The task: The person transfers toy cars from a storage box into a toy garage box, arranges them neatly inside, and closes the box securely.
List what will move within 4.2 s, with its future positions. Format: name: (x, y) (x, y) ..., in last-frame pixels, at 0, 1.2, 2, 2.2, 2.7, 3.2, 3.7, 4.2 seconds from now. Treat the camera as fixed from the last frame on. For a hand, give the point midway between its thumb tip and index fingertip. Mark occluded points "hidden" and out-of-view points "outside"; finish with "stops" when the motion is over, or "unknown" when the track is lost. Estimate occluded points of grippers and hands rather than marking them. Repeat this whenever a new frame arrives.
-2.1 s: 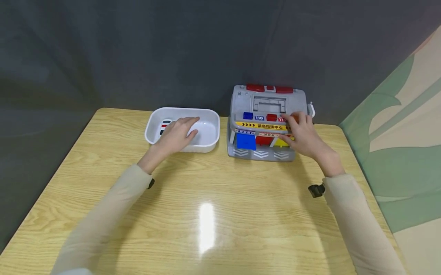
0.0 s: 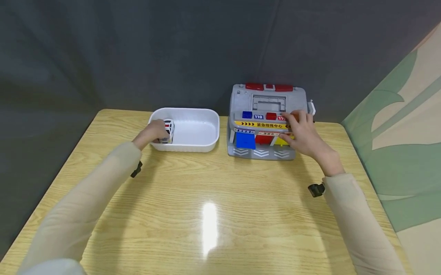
white toy police car: (167, 131) (172, 131) (175, 130) (177, 128) (184, 128) (187, 132) (194, 140) (201, 151)
left hand: (169, 134) (176, 133) (179, 130) (181, 129) (188, 131) (188, 138) (195, 146) (204, 156)

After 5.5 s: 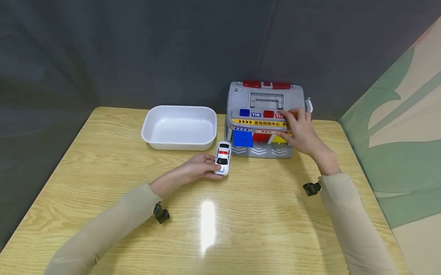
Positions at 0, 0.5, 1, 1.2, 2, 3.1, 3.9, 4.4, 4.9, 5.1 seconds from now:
white toy police car: (223, 158) (230, 155) (236, 156) (237, 156) (239, 155) (242, 151) (241, 149) hidden hidden hidden
left hand: (225, 166) (233, 164) (239, 164) (240, 162) (243, 159) (245, 155) (244, 151) (241, 148) stops

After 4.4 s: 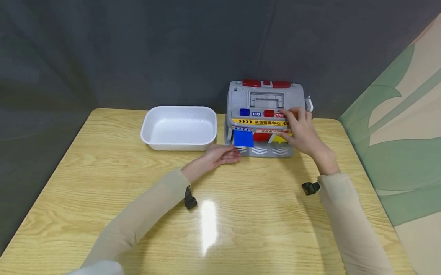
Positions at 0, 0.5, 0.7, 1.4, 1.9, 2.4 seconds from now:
left hand: (241, 148) (243, 146) (243, 146) (243, 146) (234, 146) (248, 112)

